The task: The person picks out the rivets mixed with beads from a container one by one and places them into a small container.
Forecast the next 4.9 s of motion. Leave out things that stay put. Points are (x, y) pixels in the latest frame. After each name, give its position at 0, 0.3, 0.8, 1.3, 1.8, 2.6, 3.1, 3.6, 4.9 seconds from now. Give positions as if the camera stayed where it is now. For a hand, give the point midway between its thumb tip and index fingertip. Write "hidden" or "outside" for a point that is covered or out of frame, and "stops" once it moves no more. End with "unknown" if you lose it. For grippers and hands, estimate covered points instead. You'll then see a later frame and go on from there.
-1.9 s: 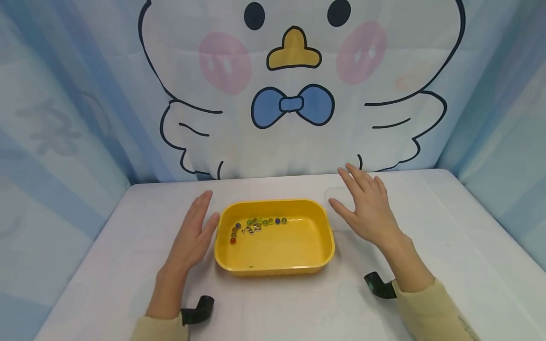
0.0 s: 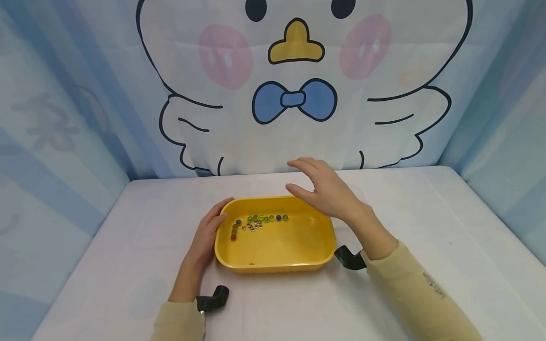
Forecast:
right hand: (289, 177) (282, 180) (268, 190) (262, 195) (257, 203) (258, 220) (259, 223) (260, 227) (264, 231)

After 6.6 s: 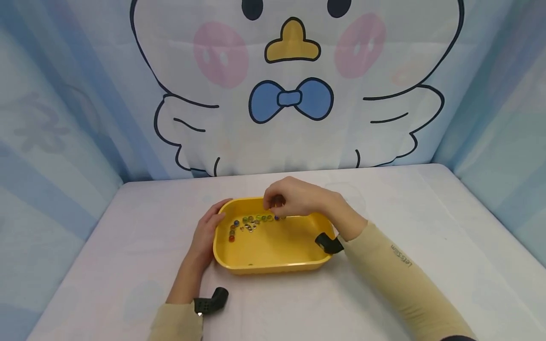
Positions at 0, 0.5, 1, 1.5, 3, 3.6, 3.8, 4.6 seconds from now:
small silver rivet: (266, 208) (290, 195) (328, 179) (336, 186) (332, 193) stops
right hand: (272, 211) (294, 197) (332, 182) (340, 189) (337, 195) stops

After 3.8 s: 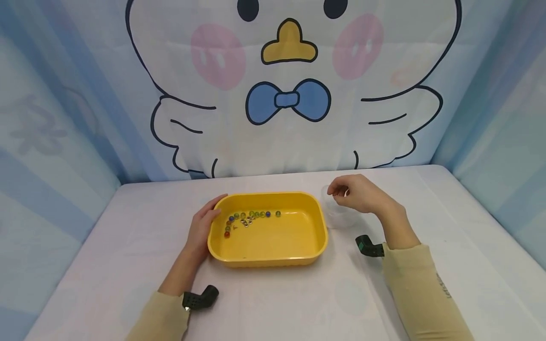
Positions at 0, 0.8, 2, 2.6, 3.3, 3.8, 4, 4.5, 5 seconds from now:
right hand: (335, 197) (333, 198) (318, 186) (302, 184) (279, 186) (266, 189) (261, 193) (254, 203) (255, 215)

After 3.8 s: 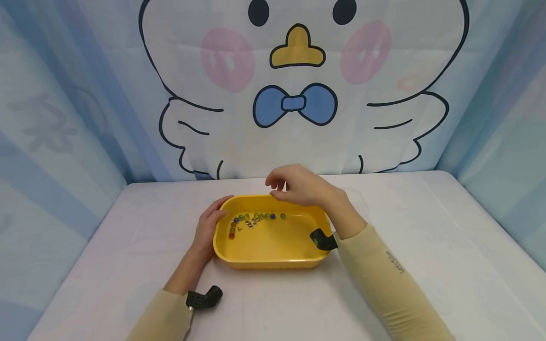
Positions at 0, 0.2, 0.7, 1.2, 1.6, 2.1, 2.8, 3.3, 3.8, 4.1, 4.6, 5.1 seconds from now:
small silver rivet: (255, 221) (255, 221) (255, 221) (255, 221) (255, 221) (255, 221) (254, 224) (255, 224) (255, 224) (255, 220) (259, 206) (275, 199)
right hand: (272, 191) (267, 195) (260, 205) (260, 217) (259, 221) (259, 224) (260, 225) (262, 227) (267, 227) (264, 222) (265, 209) (280, 201)

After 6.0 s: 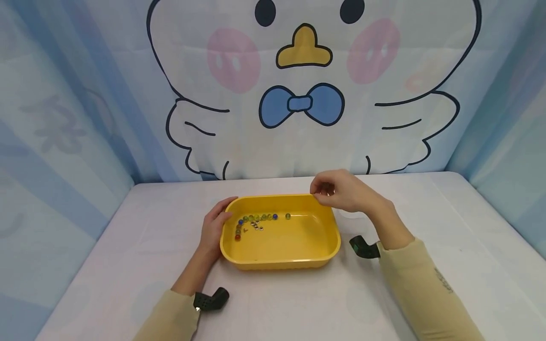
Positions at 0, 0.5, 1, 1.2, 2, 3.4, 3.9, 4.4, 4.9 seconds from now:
small silver rivet: (312, 193) (326, 191) (336, 192) (339, 193) (344, 196) hidden hidden hidden hidden
right hand: (318, 196) (331, 195) (340, 195) (343, 196) (347, 198) (335, 186) (318, 186) (303, 185) (288, 187)

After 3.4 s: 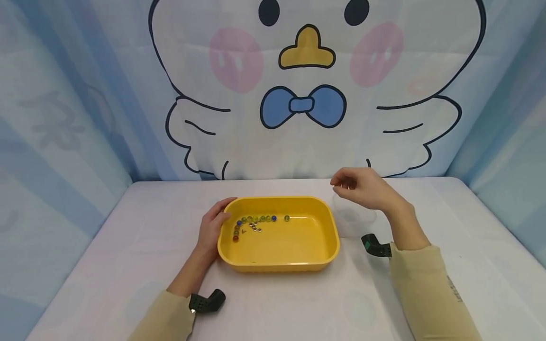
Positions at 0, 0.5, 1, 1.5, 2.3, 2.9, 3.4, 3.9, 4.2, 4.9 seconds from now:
right hand: (335, 189) (319, 188) (303, 187) (287, 189) (271, 202) (263, 214) (259, 222) (260, 229) (261, 230) (260, 234)

